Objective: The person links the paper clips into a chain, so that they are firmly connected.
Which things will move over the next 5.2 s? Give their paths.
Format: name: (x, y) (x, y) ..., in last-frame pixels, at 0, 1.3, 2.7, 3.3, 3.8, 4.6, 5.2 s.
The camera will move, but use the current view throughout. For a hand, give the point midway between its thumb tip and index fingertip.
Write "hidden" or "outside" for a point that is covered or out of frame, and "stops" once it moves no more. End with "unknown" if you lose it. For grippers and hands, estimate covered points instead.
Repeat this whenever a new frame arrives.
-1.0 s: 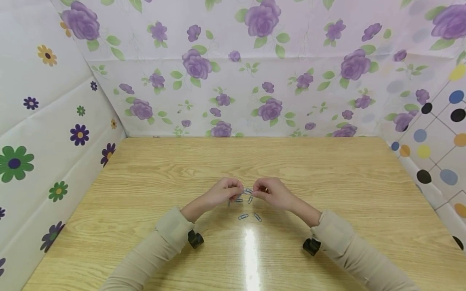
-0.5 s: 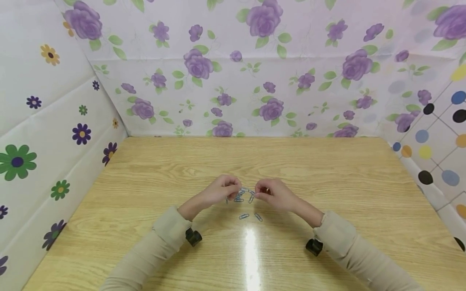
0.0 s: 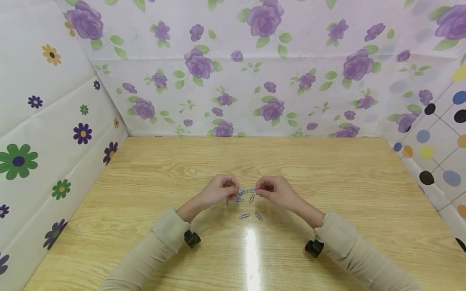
blue paper clip: (252, 191) (243, 189) stops
blue paper clip: (252, 198) (252, 198) (254, 193) (258, 192) (260, 191) (251, 189) (246, 186)

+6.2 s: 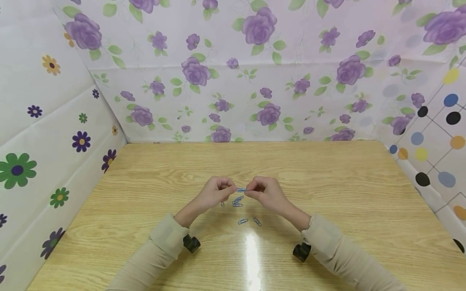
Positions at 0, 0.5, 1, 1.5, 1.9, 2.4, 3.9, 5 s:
blue paper clip chain: (224, 200) (222, 199) (221, 201) (218, 203) (215, 203) (214, 202) stops
blue paper clip: (243, 190) (245, 188) (244, 189) (241, 189) (236, 185) (233, 182) stops
blue paper clip: (240, 198) (240, 198) (240, 198) (240, 198) (240, 198) (240, 198) (241, 197) (246, 183)
left hand: (233, 190) (230, 187) (228, 185) (233, 187) (230, 185) (226, 182) stops

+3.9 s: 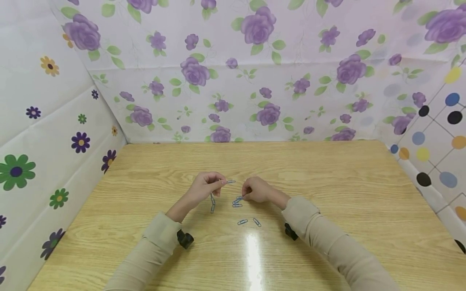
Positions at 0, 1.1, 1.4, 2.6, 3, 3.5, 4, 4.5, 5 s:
blue paper clip: (240, 198) (245, 184) (243, 180) (237, 183) (237, 184) (236, 185) (233, 182) stops
right hand: (241, 196) (245, 187) (243, 182) (240, 184) (238, 182) (237, 182) (244, 191) (252, 210) (252, 217)

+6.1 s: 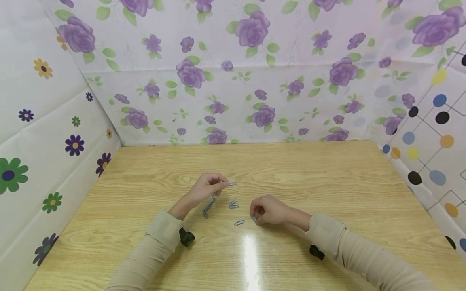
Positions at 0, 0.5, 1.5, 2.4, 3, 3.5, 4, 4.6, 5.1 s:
blue paper clip: (255, 219) (255, 210) (255, 191) (245, 183) (234, 181) stops
right hand: (251, 218) (250, 212) (251, 189) (243, 180) (233, 178) (234, 180) (235, 184) stops

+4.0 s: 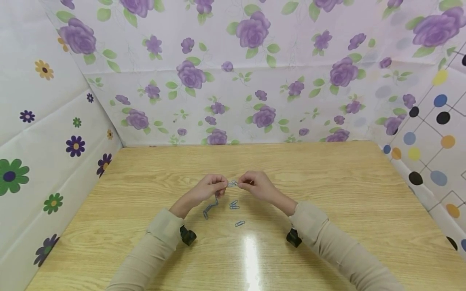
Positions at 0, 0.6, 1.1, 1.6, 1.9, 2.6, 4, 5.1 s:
blue paper clip: (235, 184) (235, 185) (236, 185) (238, 186) (239, 185) (238, 184) (230, 177) (229, 174)
right hand: (236, 184) (236, 185) (236, 186) (239, 185) (239, 184) (240, 184) (240, 184) (234, 199)

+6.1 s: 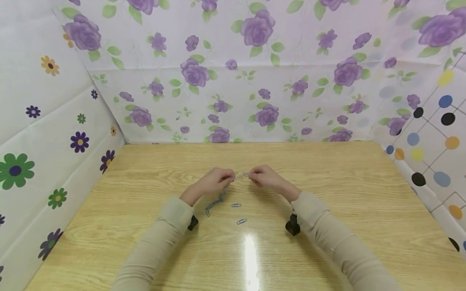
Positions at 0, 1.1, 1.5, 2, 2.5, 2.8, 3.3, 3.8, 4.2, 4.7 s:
blue paper clip chain: (220, 200) (222, 198) (223, 198) (227, 197) (229, 196) (227, 197) (225, 196) stops
blue paper clip: (246, 175) (244, 175) (245, 177) (244, 176) (241, 175) (242, 176) (242, 175) (239, 172) (235, 173) (235, 176)
right hand: (247, 177) (246, 178) (247, 180) (245, 180) (242, 177) (242, 177) (244, 178) (243, 208) (242, 218) (242, 220)

